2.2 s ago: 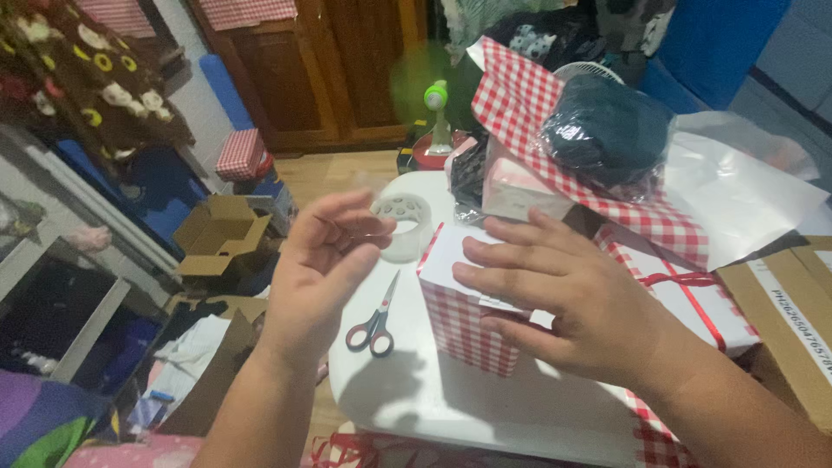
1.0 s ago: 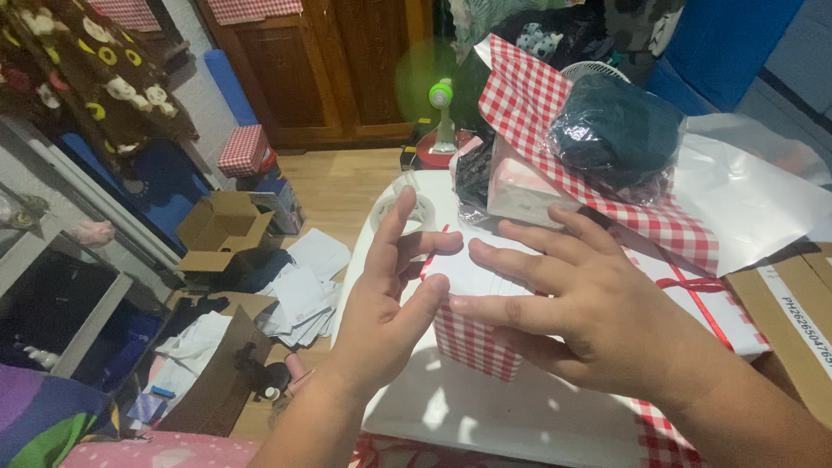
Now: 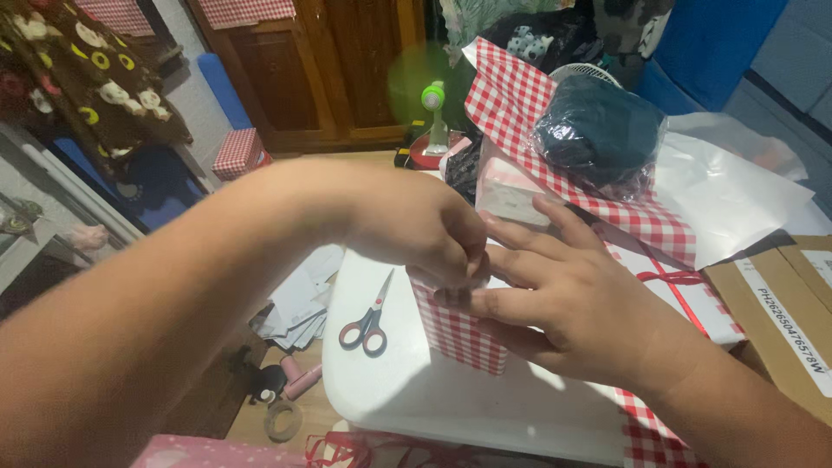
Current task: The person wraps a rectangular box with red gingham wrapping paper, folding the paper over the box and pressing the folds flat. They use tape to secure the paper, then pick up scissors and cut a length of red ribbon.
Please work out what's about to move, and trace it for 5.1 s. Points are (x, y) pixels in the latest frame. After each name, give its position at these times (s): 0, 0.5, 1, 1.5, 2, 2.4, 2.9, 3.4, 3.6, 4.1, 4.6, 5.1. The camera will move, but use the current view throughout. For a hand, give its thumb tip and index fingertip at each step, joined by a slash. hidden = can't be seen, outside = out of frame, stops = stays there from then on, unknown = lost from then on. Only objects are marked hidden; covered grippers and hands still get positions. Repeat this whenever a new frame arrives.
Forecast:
box wrapped in red gingham and white paper: (463, 309) (465, 307) (468, 309) (476, 307) (484, 309) (479, 306) (472, 292) (467, 283) (468, 285) (472, 285) (475, 289) (477, 291)
strip of clear tape: (473, 276) (458, 284) (477, 290) (481, 292) (482, 298) hidden hidden hidden hidden hidden hidden hidden
left hand: (461, 276)/(465, 282) (448, 271)/(451, 273) (454, 287)/(438, 294) (454, 291)/(453, 298) (472, 310)/(456, 295) (469, 294)/(460, 268) (428, 294)/(431, 270) (459, 329)/(485, 295) (461, 324)/(483, 303) (470, 309)/(470, 305) (447, 307)/(457, 301) (449, 326)/(433, 222)
right hand: (491, 328)/(469, 308) (503, 347)/(477, 325) (502, 360)/(470, 348) (499, 368)/(488, 357) (497, 364)/(478, 353) (499, 368)/(469, 351) (493, 361)/(464, 347) (501, 364)/(484, 346) (500, 362)/(487, 339) (504, 364)/(473, 347) (500, 365)/(480, 350) (520, 354)/(500, 308)

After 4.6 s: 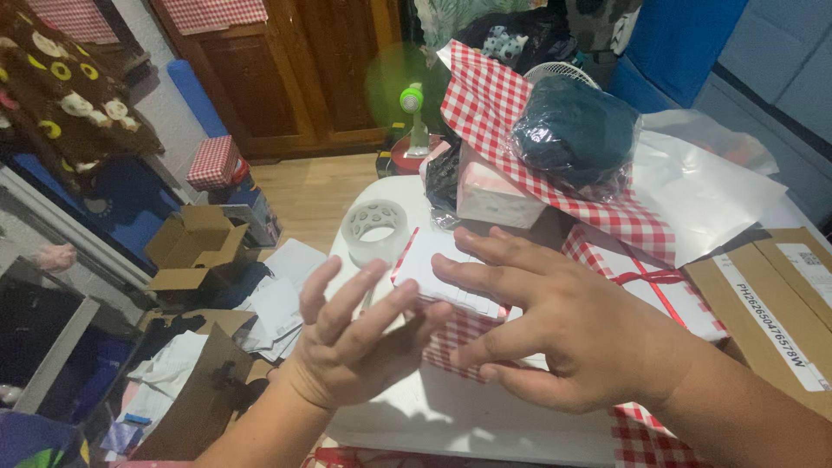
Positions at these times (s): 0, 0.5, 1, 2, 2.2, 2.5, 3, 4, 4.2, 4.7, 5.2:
box wrapped in red gingham and white paper: (458, 299) (462, 298) (459, 302) (463, 301) (464, 302) (501, 290) (488, 345) (489, 349) (483, 348) (479, 308) (485, 319)
left hand: (430, 318)/(439, 312) (433, 337)/(413, 230) (440, 343)/(437, 242) (454, 350)/(440, 253) (456, 353)/(443, 252) (472, 363)/(440, 280) (505, 401)/(523, 351) (451, 385)/(421, 326) (430, 380)/(391, 324) (418, 332)/(395, 280) (435, 355)/(410, 314)
right hand: (486, 378)/(464, 363) (504, 367)/(482, 321) (492, 349)/(439, 300) (516, 330)/(489, 291) (508, 339)/(483, 293) (566, 368)/(561, 274) (553, 387)/(566, 306) (532, 380)/(532, 311) (529, 375)/(532, 310) (539, 363)/(568, 287) (526, 334)/(516, 282)

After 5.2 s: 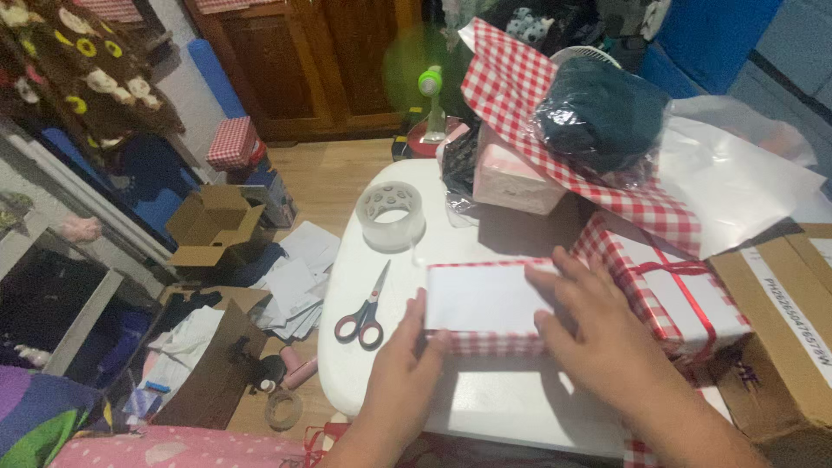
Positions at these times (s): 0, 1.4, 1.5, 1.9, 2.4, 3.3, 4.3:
box wrapped in red gingham and white paper: (494, 306) (513, 310) stops
roll of clear tape: (391, 216) (382, 214) (380, 215) (382, 225) (396, 209) (500, 270) (564, 290)
scissors with black and red handles: (367, 311) (356, 328) (357, 329) (347, 331) (314, 275) (464, 272) (572, 229)
left hand: (445, 337)/(421, 295) (358, 345)/(345, 330) (355, 348)/(345, 330) (342, 352)/(333, 334) (337, 302)/(341, 290) (504, 273)/(464, 243) (588, 254)/(533, 226)
right hand: (538, 319)/(529, 268) (419, 233)/(407, 238) (418, 238)/(406, 238) (408, 243)/(402, 246) (390, 191)/(388, 186) (514, 205)/(514, 202) (594, 134)/(591, 130)

